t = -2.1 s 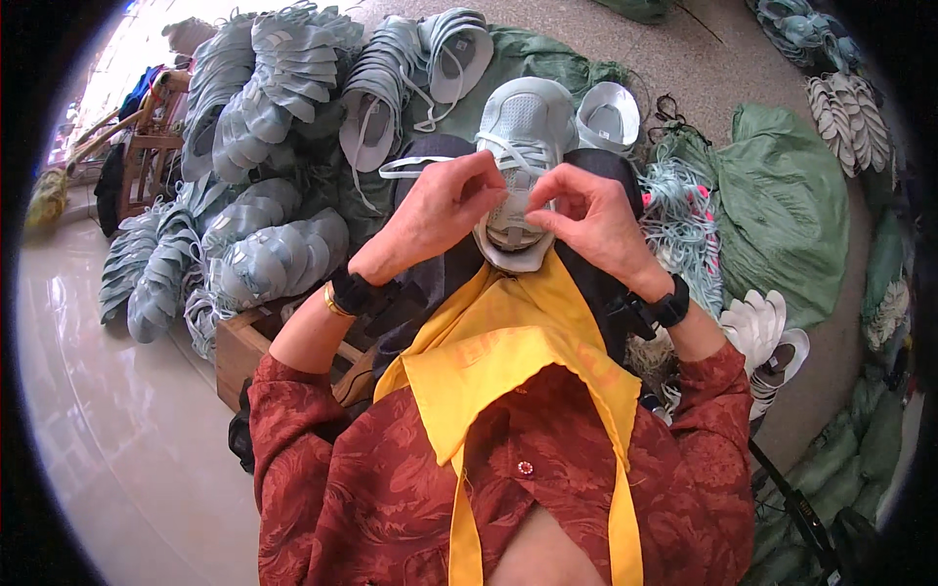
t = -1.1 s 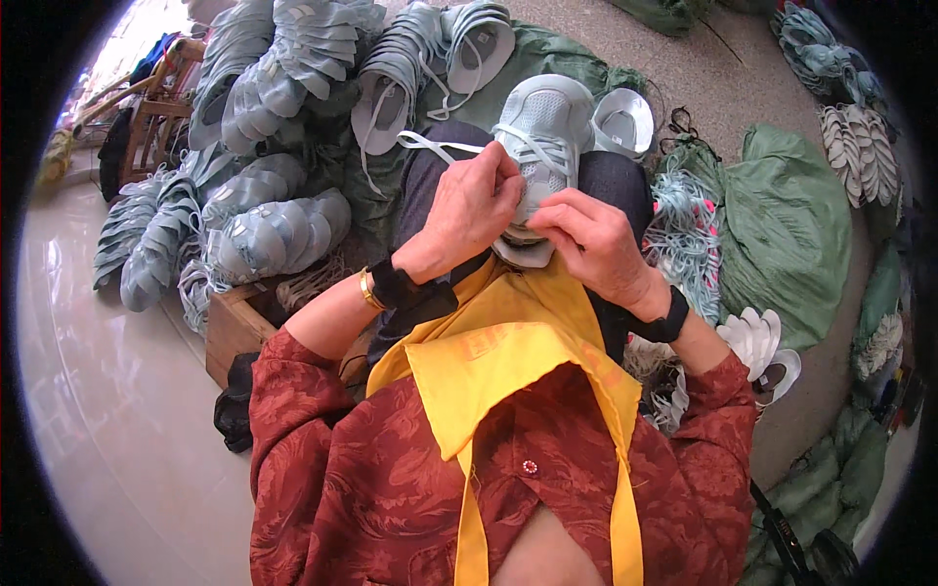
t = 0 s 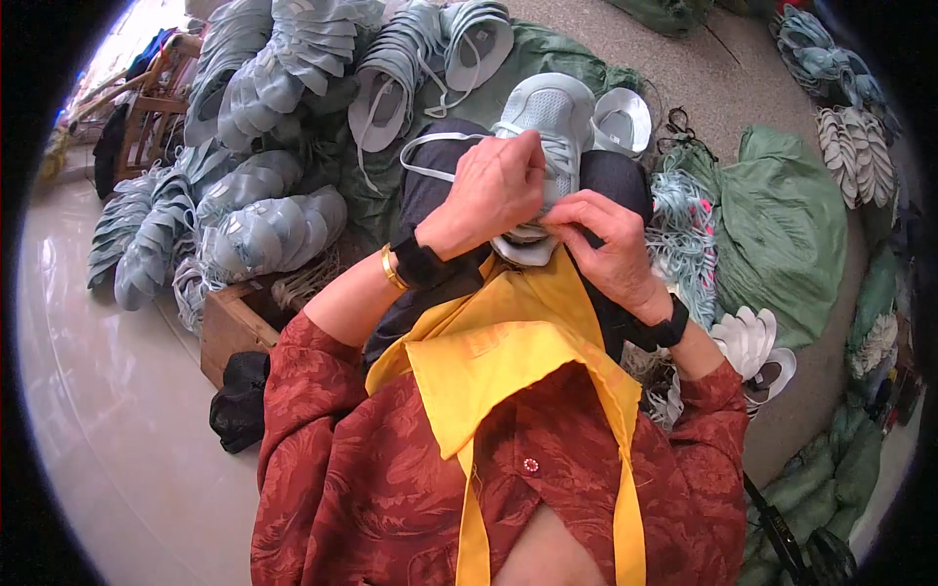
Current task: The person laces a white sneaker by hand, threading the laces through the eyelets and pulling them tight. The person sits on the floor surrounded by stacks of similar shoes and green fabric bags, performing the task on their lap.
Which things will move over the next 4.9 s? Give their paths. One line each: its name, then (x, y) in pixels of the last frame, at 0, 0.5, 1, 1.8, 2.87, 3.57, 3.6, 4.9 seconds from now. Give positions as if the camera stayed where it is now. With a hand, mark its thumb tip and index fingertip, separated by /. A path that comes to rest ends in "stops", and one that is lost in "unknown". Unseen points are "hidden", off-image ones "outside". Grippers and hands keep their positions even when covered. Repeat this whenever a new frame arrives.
left hand: (532, 163)/(531, 161) (535, 165)/(528, 162) (530, 161)/(528, 157) (530, 139)/(526, 138) (525, 143)/(528, 133) (533, 166)/(529, 156) (531, 167)/(526, 158) (535, 177)/(527, 171)
right hand: (557, 224)/(556, 217) (568, 176)/(568, 171) (584, 182)/(582, 171) (769, 212)/(759, 195) (722, 238)/(714, 235) (577, 210)/(578, 206) (574, 210)/(575, 206) (621, 168)/(618, 154)

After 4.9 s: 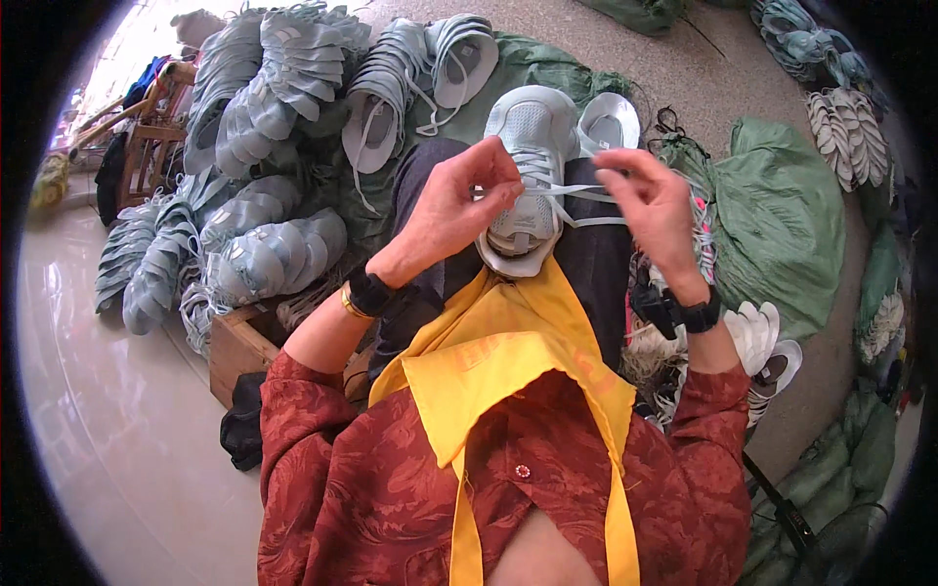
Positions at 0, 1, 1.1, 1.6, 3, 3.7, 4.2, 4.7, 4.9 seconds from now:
left hand: (518, 190)/(511, 185) (513, 199)/(504, 190) (512, 196)/(503, 188) (511, 196)/(507, 183) (510, 185)/(505, 179) (274, 223)/(269, 224) (384, 202)/(377, 183) (456, 186)/(450, 180) (442, 194)/(433, 190)
right hand: (604, 174)/(601, 160) (552, 205)/(559, 200) (556, 203)/(562, 199) (558, 197)/(562, 192) (547, 191)/(554, 185) (569, 186)/(574, 176) (570, 219)/(575, 208) (585, 207)/(592, 200) (599, 215)/(601, 208)

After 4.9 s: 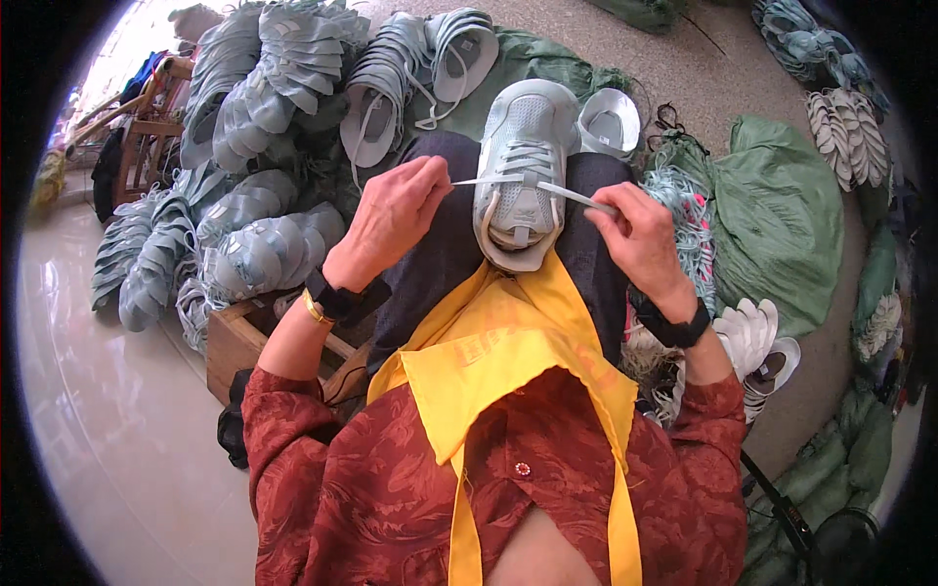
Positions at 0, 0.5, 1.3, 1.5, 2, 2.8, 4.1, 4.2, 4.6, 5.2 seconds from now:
left hand: (443, 187)/(434, 183) (381, 209)/(372, 204) (233, 221)/(227, 222) (230, 217)/(225, 218) (263, 118)/(259, 116) (471, 190)/(465, 191) (475, 174)/(469, 175) (474, 180)/(468, 178) (483, 183)/(480, 177) (485, 181)/(473, 180)
right hand: (600, 209)/(602, 202) (679, 213)/(677, 204) (741, 251)/(737, 241) (736, 247)/(729, 242) (682, 180)/(676, 190) (576, 175)/(571, 170) (563, 189)/(567, 185) (564, 189)/(569, 185) (563, 189)/(566, 183) (565, 185)/(574, 184)

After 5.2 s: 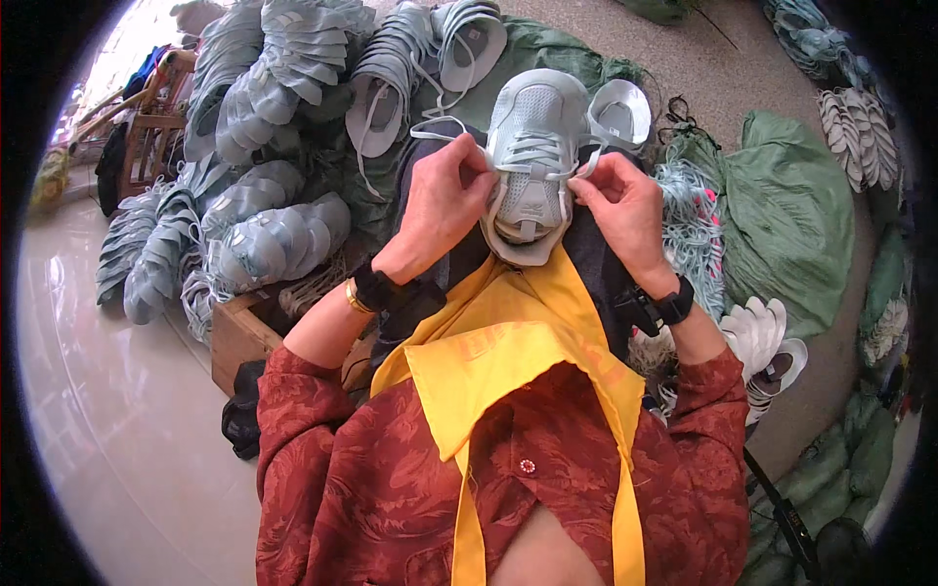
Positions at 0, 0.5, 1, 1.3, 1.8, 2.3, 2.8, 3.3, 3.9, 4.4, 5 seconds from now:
pale flat shoelace: (533, 157) (533, 157) (534, 156) (535, 155) (532, 147) (535, 166) (579, 189) (538, 173) stops
left hand: (491, 173)/(479, 172) (493, 178)/(483, 171) (495, 196)/(494, 176) (492, 193)/(493, 175) (492, 185)/(489, 175) (493, 186)/(490, 176) (549, 207)/(558, 195) (480, 162)/(474, 173) (459, 185)/(446, 174) (484, 181)/(472, 187) (476, 164)/(462, 162)
right hand: (574, 177)/(583, 176) (572, 200)/(580, 180) (577, 207)/(568, 187) (578, 193)/(575, 188) (515, 192)/(521, 181) (594, 227)/(601, 229) (621, 179)/(612, 190) (671, 205)/(668, 224) (606, 196)/(616, 188) (558, 187)/(558, 187) (591, 193)/(591, 176)

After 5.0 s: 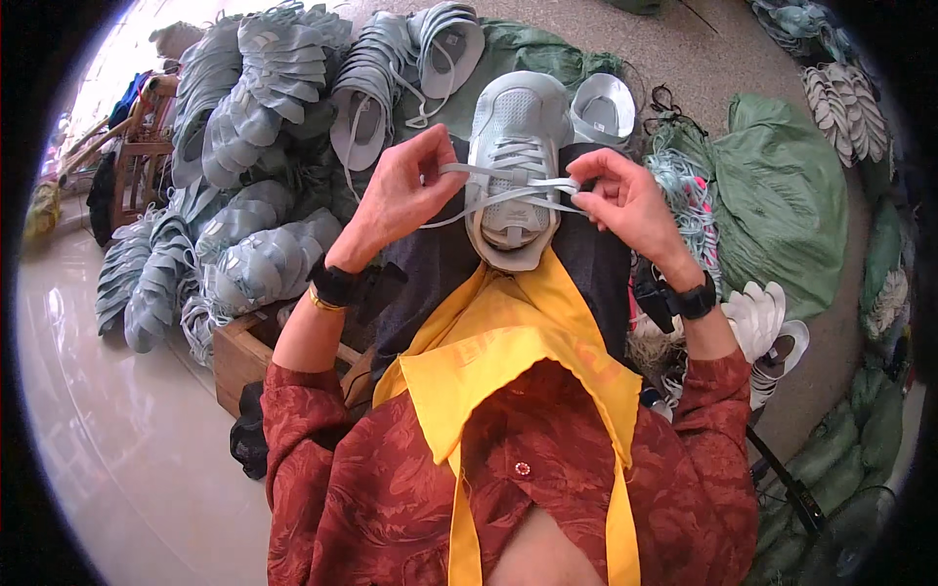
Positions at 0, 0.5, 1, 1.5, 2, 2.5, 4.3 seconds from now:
left hand: (458, 174)/(445, 172) (455, 156)/(452, 158) (450, 164)/(443, 161) (461, 175)/(459, 164) (467, 175)/(459, 168) (459, 170)/(454, 167) (344, 255)/(338, 249)
right hand: (576, 194)/(575, 176) (593, 213)/(596, 217) (589, 210)/(596, 214) (608, 207)/(622, 212) (604, 211)/(618, 209) (581, 186)/(587, 180) (681, 240)/(676, 233)

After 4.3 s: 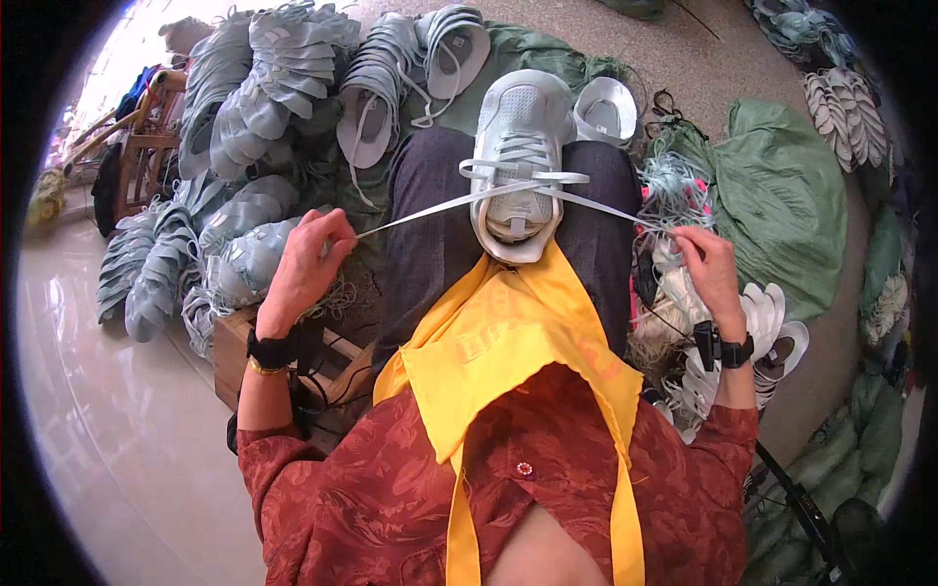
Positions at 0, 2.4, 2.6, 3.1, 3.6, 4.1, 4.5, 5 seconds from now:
pale flat shoelace: (523, 170) (522, 162) (521, 162) (521, 161) (523, 158) (522, 154) (521, 144) (520, 141)
left hand: (348, 245)/(343, 239) (469, 184)/(463, 184) (465, 187)/(459, 187) (476, 187)/(468, 186) (490, 192)/(476, 186) (483, 193)/(471, 187) (487, 180)/(474, 180) (484, 181)/(470, 184)
right hand: (682, 237)/(677, 231) (575, 202)/(583, 199) (579, 212)/(589, 211) (561, 204)/(570, 189) (569, 211)/(561, 200) (568, 202)/(560, 193) (560, 187)/(557, 179) (511, 192)/(514, 181)

